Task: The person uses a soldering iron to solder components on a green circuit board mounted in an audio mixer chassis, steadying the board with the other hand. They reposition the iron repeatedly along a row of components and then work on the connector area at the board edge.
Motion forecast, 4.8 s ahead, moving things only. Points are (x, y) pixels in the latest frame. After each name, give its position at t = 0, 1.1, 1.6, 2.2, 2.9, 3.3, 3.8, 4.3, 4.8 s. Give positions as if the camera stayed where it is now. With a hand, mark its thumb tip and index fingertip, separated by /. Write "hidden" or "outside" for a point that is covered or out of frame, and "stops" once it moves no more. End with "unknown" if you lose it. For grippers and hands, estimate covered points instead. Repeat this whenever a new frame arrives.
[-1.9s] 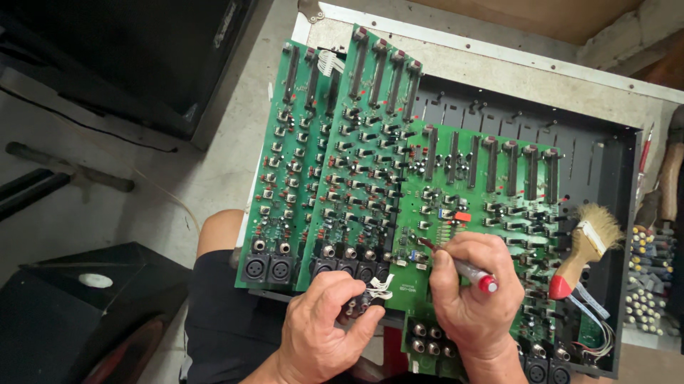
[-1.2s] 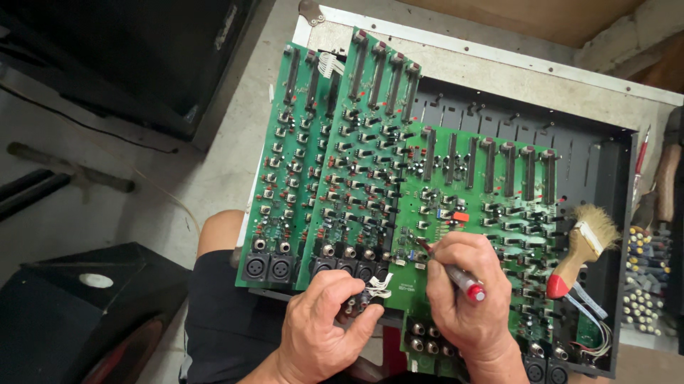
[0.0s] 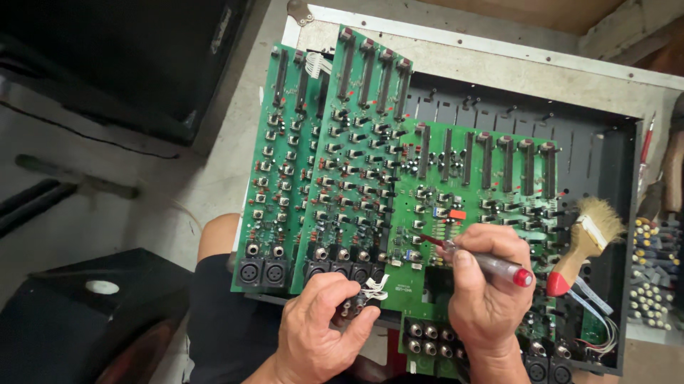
clear-handled tester screwdriver with red cap: (479, 260) (454, 271) (452, 271) (462, 237) (460, 239) (461, 240) (467, 238) (460, 243) (497, 255)
right hand: (462, 251)/(474, 241) (439, 267)/(442, 258) (435, 264)/(439, 255) (437, 236)/(443, 219) (435, 239)/(436, 226) (433, 237)/(441, 225) (442, 238)/(443, 224) (432, 239)/(437, 227) (471, 251)/(490, 241)

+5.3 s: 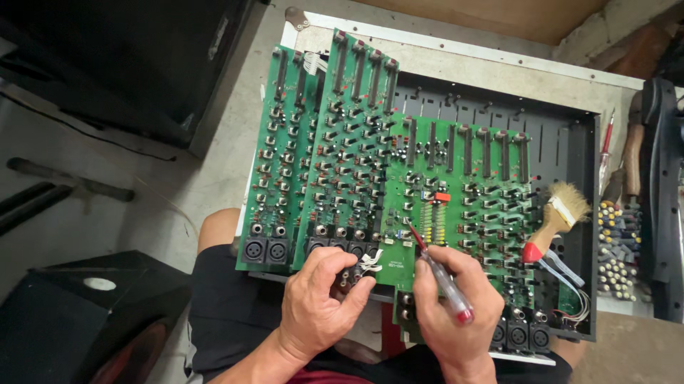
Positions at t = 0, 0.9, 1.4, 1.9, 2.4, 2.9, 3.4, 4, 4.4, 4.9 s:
clear-handled tester screwdriver with red cap: (440, 275) (439, 267) (424, 276) (435, 272) (428, 276) (457, 271) (462, 270) (468, 275) (489, 255) (486, 245)
right hand: (424, 263)/(438, 250) (416, 255)/(430, 248) (404, 261)/(418, 252) (414, 259)/(427, 253) (408, 262)/(421, 252) (438, 263)/(457, 251) (447, 265)/(458, 251) (449, 265)/(459, 254) (472, 252)/(480, 237) (466, 237)/(471, 228)

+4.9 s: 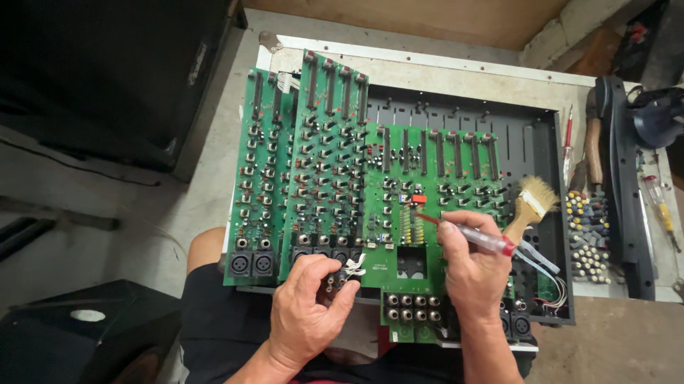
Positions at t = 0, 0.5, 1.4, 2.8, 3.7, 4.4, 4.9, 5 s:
clear-handled tester screwdriver with red cap: (466, 231) (460, 241) (456, 242) (448, 260) (448, 252) (451, 264) (448, 269) (447, 269)
small black RCA jack module with white wires: (340, 277) (339, 280) (339, 282) (335, 286) stops
left hand: (353, 283)/(335, 264) (352, 286)/(334, 266) (354, 290)/(334, 267) (353, 292)/(332, 271) (353, 294)/(330, 272) stops
right hand: (447, 225)/(451, 217) (436, 229)/(442, 232) (433, 232)/(440, 232) (425, 253)/(428, 243) (425, 245)/(430, 241) (428, 255)/(431, 254) stops

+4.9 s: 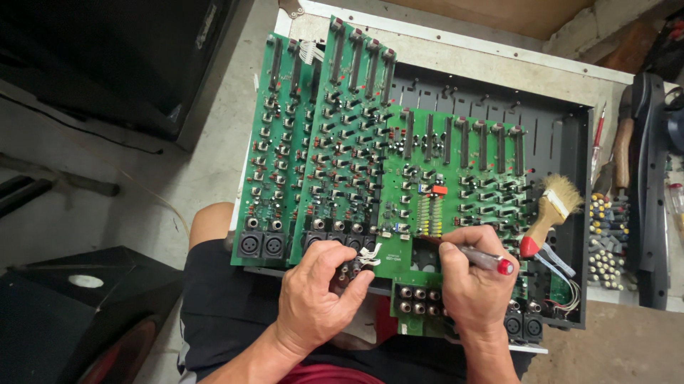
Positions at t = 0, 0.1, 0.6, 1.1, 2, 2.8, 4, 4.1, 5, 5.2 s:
clear-handled tester screwdriver with red cap: (468, 254) (467, 254) (468, 255) (468, 256) (479, 249) (433, 283) (442, 288) (449, 292) (462, 289) (463, 282)
left hand: (370, 274)/(349, 250) (370, 275)/(349, 251) (368, 275)/(348, 251) (367, 277)/(349, 253) (366, 276)/(347, 254) (364, 280)/(345, 256) (359, 280)/(342, 258) (358, 280)/(341, 258) (364, 288)/(352, 254) (376, 278)/(368, 247)
right hand: (449, 242)/(450, 241) (448, 243)/(449, 241) (448, 245)/(448, 244) (448, 245)/(450, 242) (464, 247)/(469, 229) (417, 268)/(426, 255) (424, 271)/(432, 258) (427, 272)/(434, 259) (439, 269)/(448, 256) (440, 266)/(449, 253)

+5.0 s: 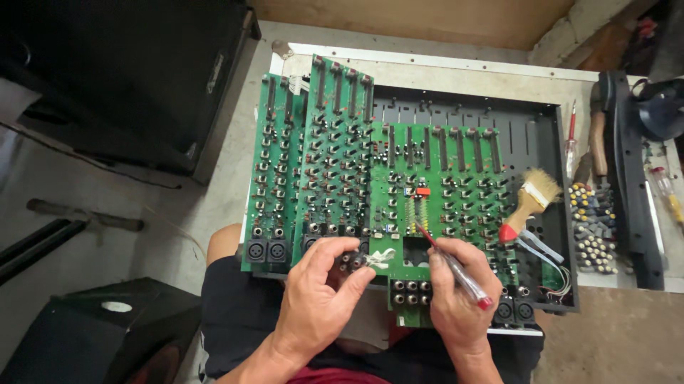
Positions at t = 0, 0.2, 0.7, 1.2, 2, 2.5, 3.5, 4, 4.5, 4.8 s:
clear-handled tester screwdriver with red cap: (457, 269) (457, 262) (458, 265) (458, 288) (458, 286) (450, 275) (455, 263) (439, 263) (428, 266) (428, 268)
small black RCA jack module with white wires: (356, 260) (366, 251) (389, 256) (397, 262) (397, 252) (381, 254) (383, 267) stops
left hand: (366, 271)/(353, 242) (376, 261)/(366, 234) (399, 274)/(394, 239) (396, 270)/(396, 243) (381, 257)/(387, 231) (360, 256)/(373, 232) (382, 291)/(368, 268) (375, 285)/(367, 269) (375, 286)/(367, 270) (378, 286)/(374, 271)
right hand: (435, 254)/(442, 241) (436, 251)/(442, 237) (431, 261)/(440, 249) (432, 295)/(442, 278) (427, 277)/(421, 252) (417, 269)/(404, 260) (420, 259)/(417, 231) (405, 259)/(408, 252) (401, 265)/(393, 256) (399, 268)/(391, 257)

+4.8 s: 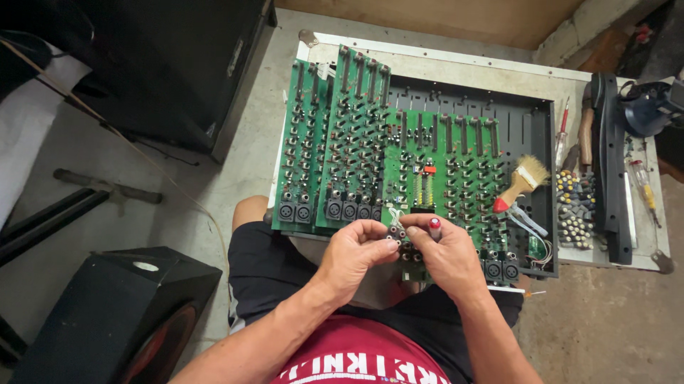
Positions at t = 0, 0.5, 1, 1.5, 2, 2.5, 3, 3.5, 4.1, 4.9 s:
clear-handled tester screwdriver with red cap: (434, 230) (434, 229) (435, 227) (432, 229) (438, 226) (459, 218) (451, 215) (429, 224) (430, 236) (435, 239)
small black RCA jack module with white wires: (394, 231) (393, 229) (393, 229) (392, 229) (396, 229) (407, 246) (397, 239) (394, 241) (386, 229) (395, 252)
left hand: (392, 243)/(388, 232) (391, 240)/(385, 226) (389, 240)/(385, 227) (389, 239)/(385, 228) (392, 240)/(391, 226) (398, 258)/(406, 238) (394, 252)/(400, 223) (387, 243)/(393, 228) (384, 240)/(387, 214) (394, 267)/(387, 247)
right hand: (410, 230)/(403, 222) (411, 231)/(404, 225) (415, 226)/(414, 203) (407, 231)/(404, 221) (412, 224)/(410, 224) (421, 212)/(435, 201) (426, 211)/(424, 202) (410, 227)/(411, 214) (410, 243)/(414, 233) (413, 239)/(413, 231)

